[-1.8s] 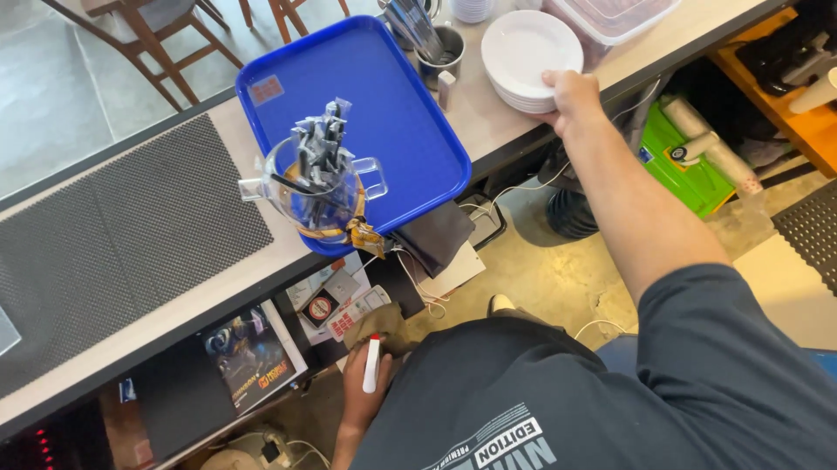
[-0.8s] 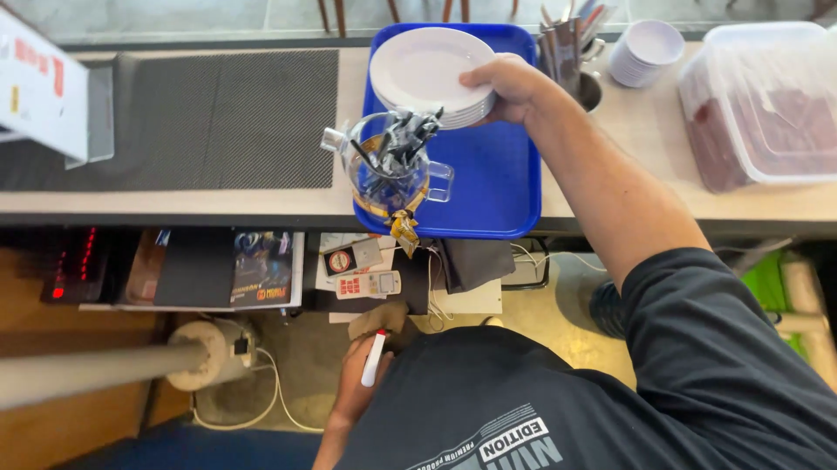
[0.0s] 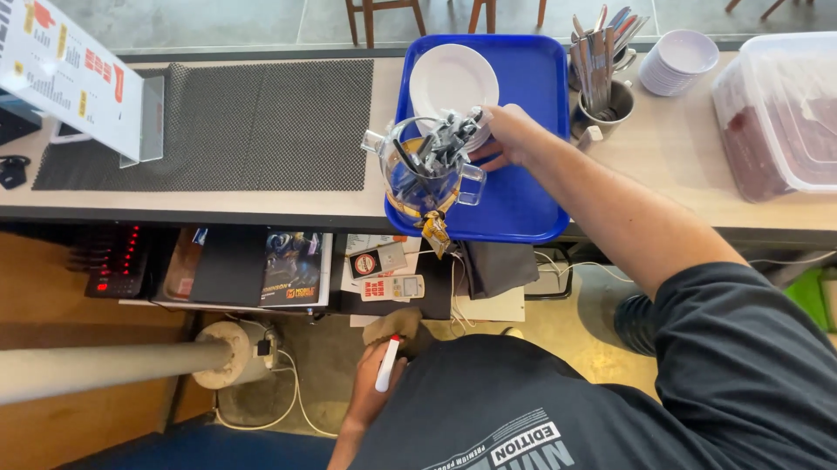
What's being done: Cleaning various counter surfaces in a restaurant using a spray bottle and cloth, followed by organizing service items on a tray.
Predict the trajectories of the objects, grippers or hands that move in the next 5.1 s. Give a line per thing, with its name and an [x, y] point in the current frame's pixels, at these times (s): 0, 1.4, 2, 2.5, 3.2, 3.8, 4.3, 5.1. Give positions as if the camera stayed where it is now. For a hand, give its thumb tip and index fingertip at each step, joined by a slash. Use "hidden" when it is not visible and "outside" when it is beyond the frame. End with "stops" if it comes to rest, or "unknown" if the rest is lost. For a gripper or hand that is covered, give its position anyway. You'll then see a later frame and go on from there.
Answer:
metal mug of blue wrapped straws: [602, 107] [602, 107] [606, 104] [573, 29] [484, 44] [491, 56] stops
metal mug of cutlery: [607, 60] [607, 60] [607, 60] [607, 60] [607, 60] [599, 59] [597, 43] [541, 60]
spray bottle with white and red nozzle: [387, 364] [408, 347] [409, 349] [404, 358] [397, 367] [408, 361] stops
brown cleaning cloth: [396, 328] [420, 314] [419, 315] [410, 325] [399, 331] [410, 323] stops
left hand: [402, 359]/[402, 347] [423, 344]/[424, 326] [423, 346]/[423, 329] [419, 355]/[417, 338] [413, 359]/[408, 345] [421, 353]/[418, 339] stops
right hand: [474, 116]/[466, 128] [574, 107]/[627, 76] [581, 109]/[615, 82] [546, 38]/outside [468, 50]/[496, 16] [574, 80]/[606, 16] [582, 70]/[608, 16] [526, 73]/outside

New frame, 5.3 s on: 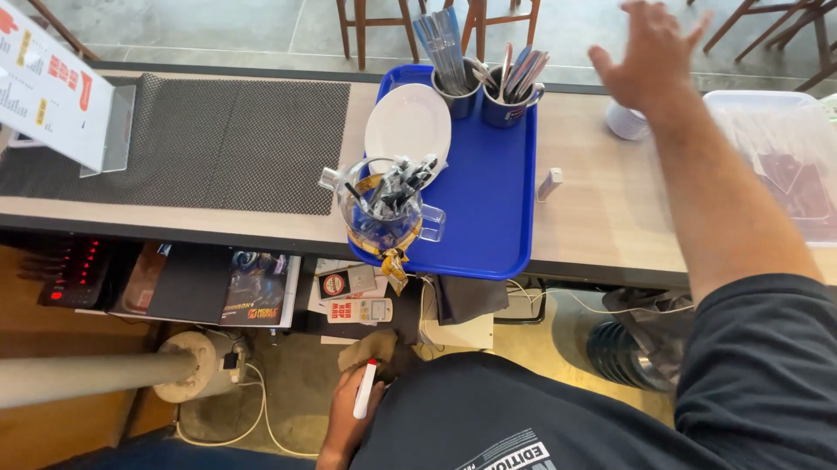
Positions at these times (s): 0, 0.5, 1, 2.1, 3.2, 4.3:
stack of small white bowls: [628, 120] [629, 123] [619, 128] [526, 116] [479, 140] [479, 140]
small white rectangular block: [549, 184] [549, 184] [549, 184] [549, 184] [550, 181] [447, 186]
right hand: [585, 54]/[619, 16] [602, 129]/[627, 87] [604, 117]/[626, 112] [529, 111]/[541, 82] [550, 190]/[547, 161] [595, 167]/[603, 144]

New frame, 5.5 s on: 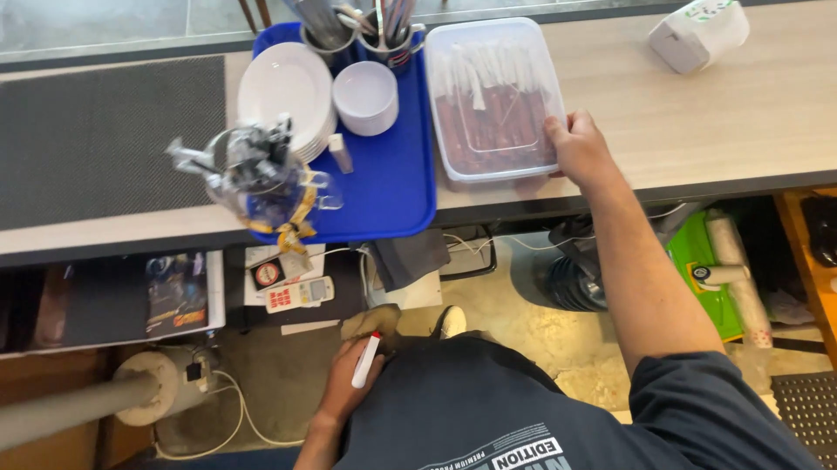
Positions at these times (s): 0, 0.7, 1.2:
clear lidded plastic container: [494, 102] [508, 120] [501, 141]
spray bottle with white and red nozzle: [366, 360] [323, 388] [317, 379]
brown cleaning cloth: [373, 324] [331, 350] [329, 342]
left hand: [380, 357]/[379, 340] [339, 381]/[338, 365] [332, 375]/[332, 362]
right hand: [557, 117]/[561, 130] [567, 134]/[558, 146] [564, 155]/[556, 170]

